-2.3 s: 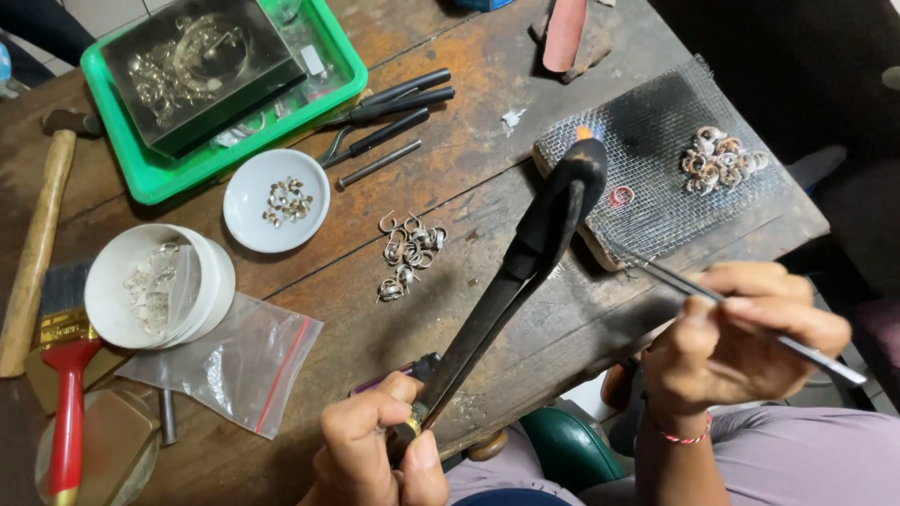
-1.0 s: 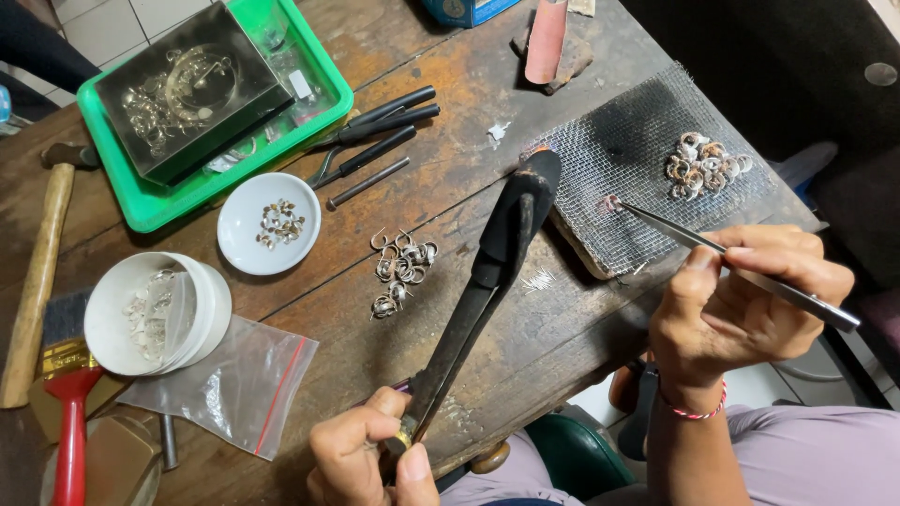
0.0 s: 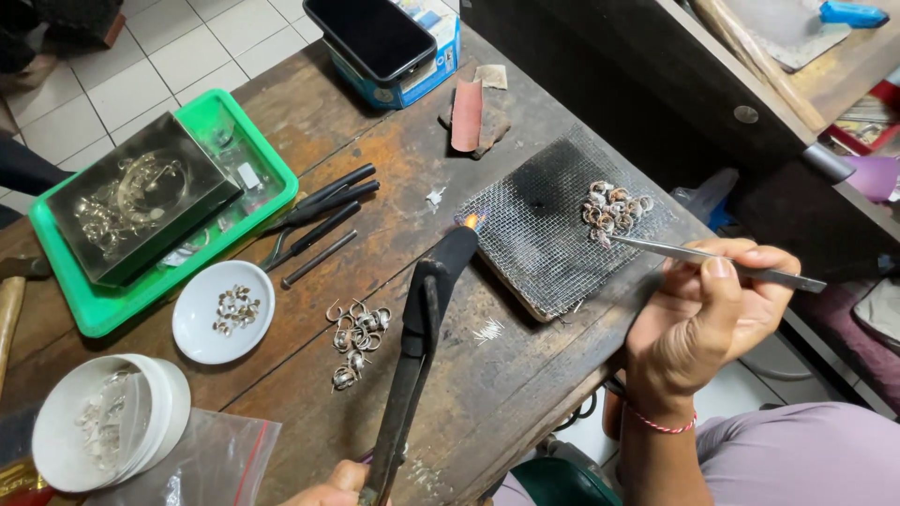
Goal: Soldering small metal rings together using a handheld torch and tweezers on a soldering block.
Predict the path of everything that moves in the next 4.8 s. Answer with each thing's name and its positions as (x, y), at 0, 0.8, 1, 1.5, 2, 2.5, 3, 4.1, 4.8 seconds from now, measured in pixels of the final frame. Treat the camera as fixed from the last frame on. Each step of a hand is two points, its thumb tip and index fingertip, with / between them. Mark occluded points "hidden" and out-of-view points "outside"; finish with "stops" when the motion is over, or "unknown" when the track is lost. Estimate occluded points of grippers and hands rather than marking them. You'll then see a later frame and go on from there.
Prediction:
black handheld gas torch: (413, 354) (415, 357) (416, 358) (426, 352) (466, 361) (459, 357) (424, 333) (413, 360) (421, 355)
steel tweezers: (717, 263) (714, 259) (711, 244) (705, 241) (764, 248) (787, 275) (604, 404) (455, 373) (474, 458)
small silver ring: hidden hidden hidden hidden hidden hidden hidden (368, 357) (468, 308)
left hand: (393, 497)/outside (364, 397)/(351, 404) (391, 405)/(375, 415) (406, 486)/outside outside/(388, 499) outside/(384, 459) outside/(338, 467) outside outside/(320, 503)
right hand: (717, 260)/(746, 264) (702, 247)/(716, 259) (700, 230)/(712, 241) (692, 229)/(707, 238) (768, 248)/(793, 246) (783, 273)/(804, 274) (580, 396)/(603, 398) (450, 365)/(454, 363) (460, 462)/(453, 437)

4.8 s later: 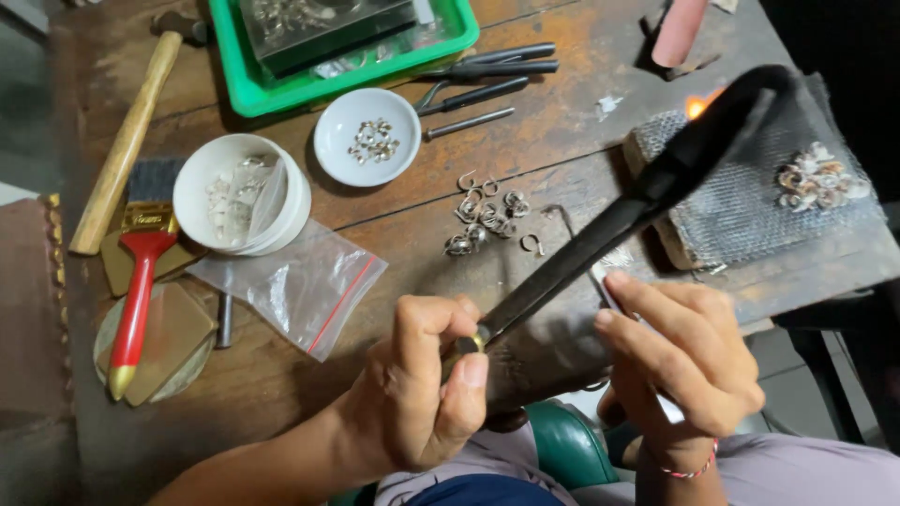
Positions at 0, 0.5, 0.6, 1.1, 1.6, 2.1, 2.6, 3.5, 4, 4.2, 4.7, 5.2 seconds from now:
black handheld gas torch: (626, 218) (606, 269) (609, 271) (596, 251) (594, 260) (613, 277) (602, 264) (604, 268) (608, 273) (628, 292) (637, 270) (623, 274)
steel tweezers: (633, 337) (899, 255) (898, 245) outside (858, 267) (896, 254) outside outside outside outside (897, 258) (881, 254)
small silver ring: (650, 203) (755, 192) (755, 184) (750, 184) (732, 188) (728, 201) (719, 198) stops
left hand: (469, 367)/(459, 322) (491, 378)/(476, 342) (494, 374)/(478, 340) (499, 369)/(477, 338) (492, 373)/(473, 337) (501, 381)/(482, 344) (503, 378)/(482, 341) (510, 382)/(488, 347) (516, 381)/(492, 344) (522, 390)/(507, 349) (525, 374)/(512, 338) (519, 388)/(506, 341)
right hand: (620, 335)/(608, 314) (868, 239)/(897, 250) (867, 226)/(892, 237) outside (838, 250)/(862, 266) (875, 239)/outside outside outside outside outside outside outside

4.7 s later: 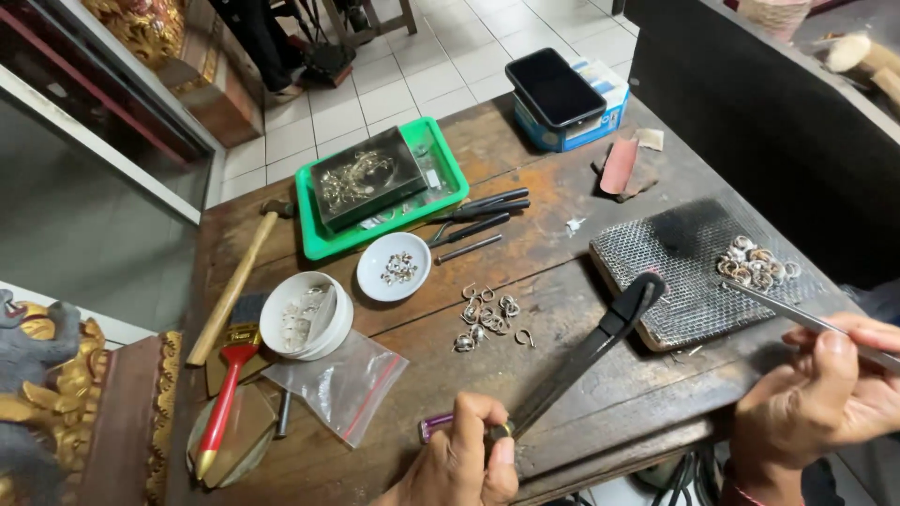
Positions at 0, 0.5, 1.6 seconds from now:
black handheld gas torch: (591, 349) (577, 352) (588, 371)
steel tweezers: (816, 325) (802, 322) (795, 350)
left hand: (505, 444)/(497, 414) (495, 452)/(487, 414) (495, 471)/(486, 430)
right hand: (838, 335)/(850, 341) (833, 335)/(840, 334) (778, 336)/(816, 353)

